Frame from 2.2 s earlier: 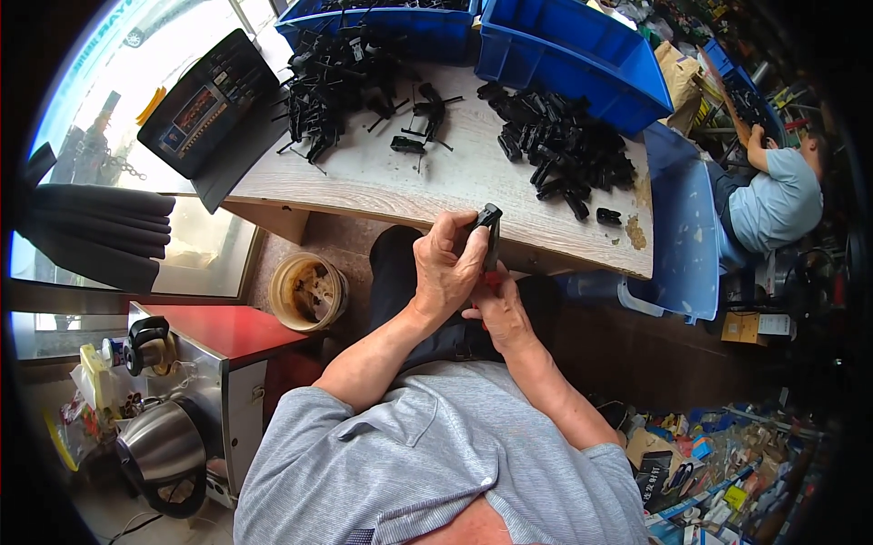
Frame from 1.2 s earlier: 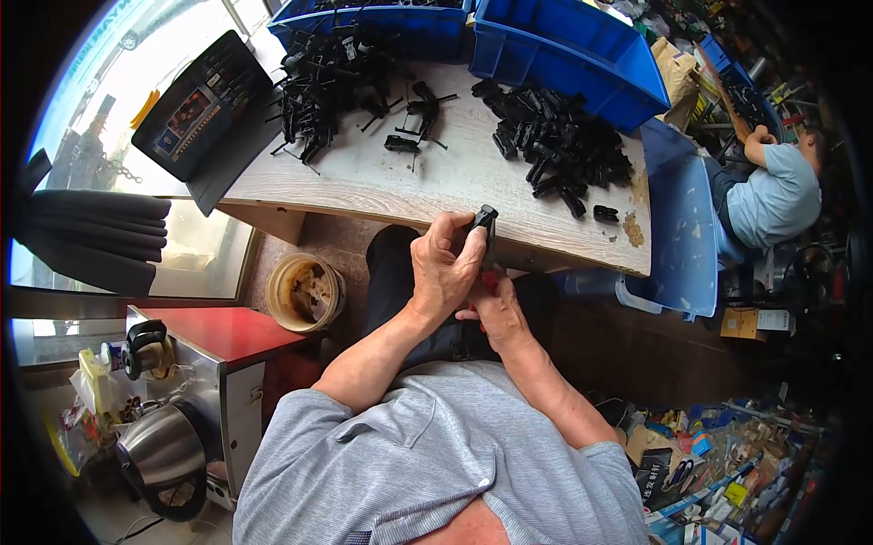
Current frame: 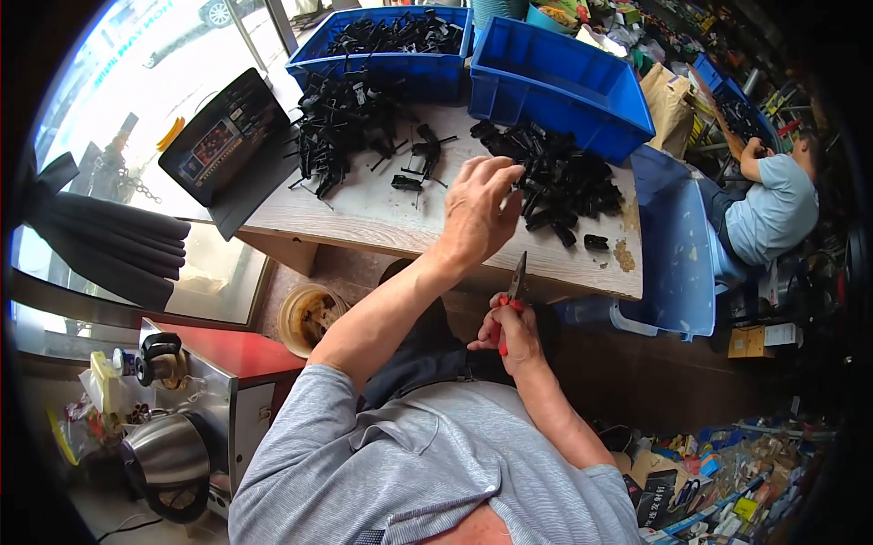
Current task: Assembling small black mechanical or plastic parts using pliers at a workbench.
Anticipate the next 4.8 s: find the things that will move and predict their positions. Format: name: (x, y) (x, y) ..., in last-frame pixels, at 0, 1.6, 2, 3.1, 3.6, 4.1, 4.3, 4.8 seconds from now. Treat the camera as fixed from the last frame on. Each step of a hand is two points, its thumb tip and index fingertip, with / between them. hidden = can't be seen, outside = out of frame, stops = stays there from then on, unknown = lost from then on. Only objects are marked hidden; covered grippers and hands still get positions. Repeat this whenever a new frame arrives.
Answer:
red-handled needle-nose pliers: (511, 300) (516, 290) (508, 297) (511, 288) (506, 298) (494, 296) (483, 302) (478, 302)
small black plastic clip with pins: (406, 183) (479, 294) (480, 308) (473, 305) (476, 320) (458, 265) (457, 254) (467, 251)
left hand: (513, 194)/(515, 164) (468, 280)/(474, 267) (479, 290)/(483, 299) (467, 321)/(473, 284) (476, 335)/(474, 305) (455, 277)/(451, 263) (456, 265)/(453, 252) (466, 263)/(462, 249)
right hand: (495, 304)/(489, 305) (493, 298)/(494, 288) (487, 304)/(487, 302) (494, 283)/(492, 286) (486, 295)/(485, 298) (475, 305)/(473, 307) (465, 311)/(462, 305) (459, 313)/(457, 297)

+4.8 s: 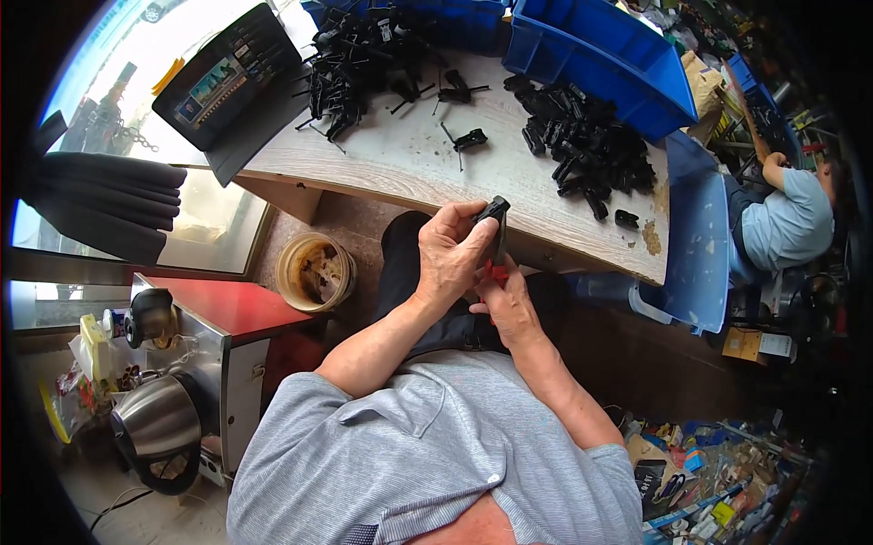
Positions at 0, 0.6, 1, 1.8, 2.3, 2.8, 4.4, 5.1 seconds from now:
red-handled needle-nose pliers: (498, 266) (501, 270) (497, 269) (523, 267) (525, 267) (555, 256) (529, 268) (530, 268)
small black plastic clip with pins: (494, 210) (497, 217) (495, 214) (585, 111) hidden hidden hidden hidden
small black plastic clip with pins: (469, 140) (469, 140) (469, 140) (469, 140) (470, 140) (517, 240) (499, 275) (498, 282)
left hand: (491, 223)/(487, 207) (495, 229)/(491, 216) (494, 227)/(489, 214) (584, 131)/(568, 103) (464, 153)/(464, 130) (506, 238)/(510, 237) (499, 258)/(504, 262) (496, 293)/(499, 267)
right hand: (477, 276)/(474, 258) (478, 281)/(473, 278) (477, 278)/(472, 270) (505, 272)/(500, 270) (508, 270)/(504, 274) (533, 254)/(524, 247) (504, 267)/(506, 272) (510, 262)/(508, 268)

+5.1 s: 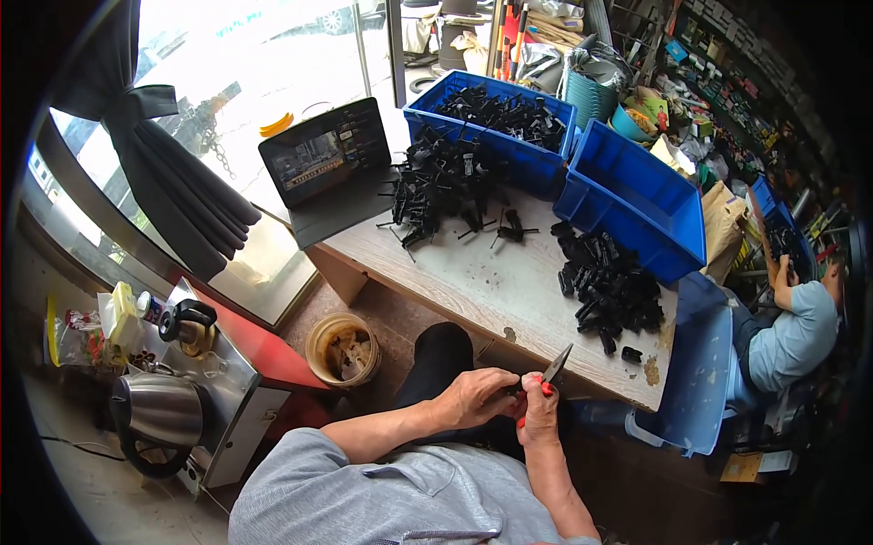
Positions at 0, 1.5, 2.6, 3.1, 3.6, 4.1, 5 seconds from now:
red-handled needle-nose pliers: (544, 384) (517, 382) (522, 383) (523, 386) (547, 379) (553, 382) (541, 387)
small black plastic clip with pins: (516, 391) (527, 337) (537, 341) (540, 341) (573, 321) (585, 285) hidden
small black plastic clip with pins: (513, 219) (513, 219) (513, 219) (513, 219) (513, 219) (513, 219) (523, 250)
left hand: (511, 400)/(519, 378) (521, 344)/(519, 332) (530, 347)/(525, 341) (533, 348)/(529, 340) (567, 319)/(562, 314) (585, 289)/(589, 261) (496, 269)/(510, 251)
right hand: (528, 376)/(525, 381) (498, 382)/(499, 372) (505, 386)/(498, 383) (505, 381)/(496, 384) (528, 379)/(524, 376) (535, 384)/(531, 379) (524, 388)/(520, 382)

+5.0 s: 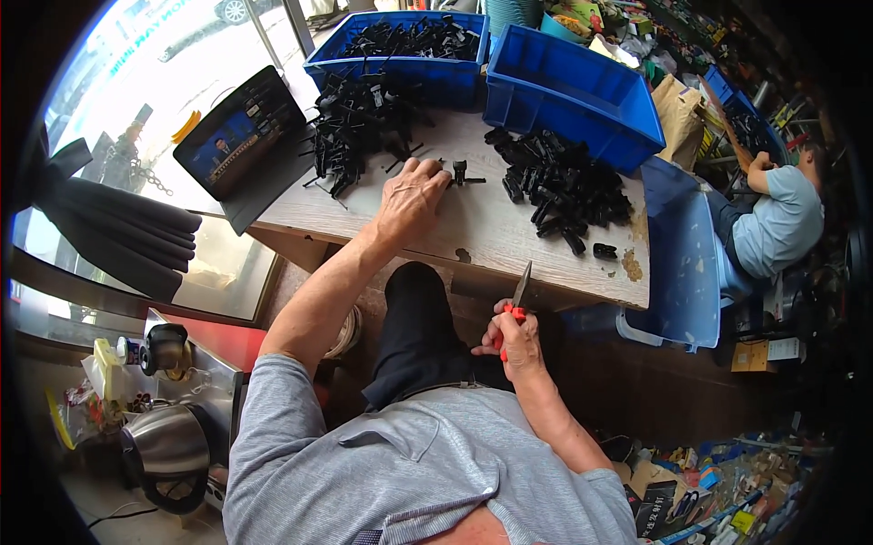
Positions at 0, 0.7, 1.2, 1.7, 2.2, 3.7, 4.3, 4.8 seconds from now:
red-handled needle-nose pliers: (516, 309) (514, 307) (527, 294) (518, 304) (513, 308) (523, 305) (518, 297) (512, 295)
small black plastic clip with pins: (436, 169) (440, 177) (477, 264) (481, 314) (488, 312) (492, 311) (483, 310) (480, 253)
small black plastic clip with pins: (460, 172) (456, 171) (463, 199) stops
left hand: (436, 198)/(446, 176) (431, 190)/(437, 176) (471, 265)/(471, 260) (474, 282)/(484, 303) (482, 295)/(500, 297) (483, 306)/(494, 298) (484, 325)/(490, 297) (479, 267)/(477, 252)
right hand: (498, 315)/(494, 309) (498, 312)/(494, 309) (503, 299)/(498, 290) (497, 313)/(495, 303) (495, 315)/(488, 315) (500, 302)/(502, 309) (496, 293)/(496, 300) (492, 300)/(491, 306)

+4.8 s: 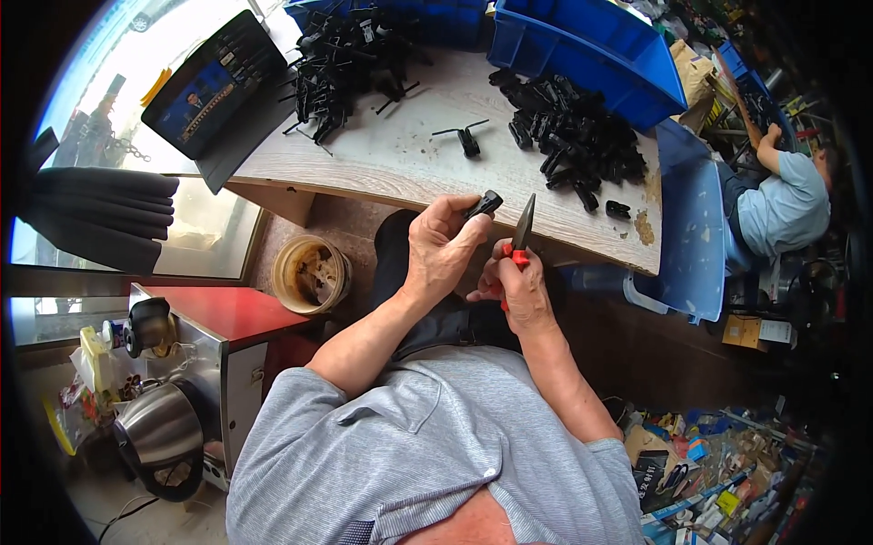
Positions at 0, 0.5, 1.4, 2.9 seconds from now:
red-handled needle-nose pliers: (518, 252) (500, 257) (499, 265) (530, 257)
small black plastic clip with pins: (468, 143) (468, 143) (468, 143) (467, 161)
left hand: (483, 220)/(481, 203) (492, 219)/(489, 201) (494, 222)/(491, 208) (472, 176)/(468, 158)
right hand: (496, 256)/(494, 263) (478, 270)/(475, 252) (474, 271)/(471, 266) (510, 263)/(504, 259)

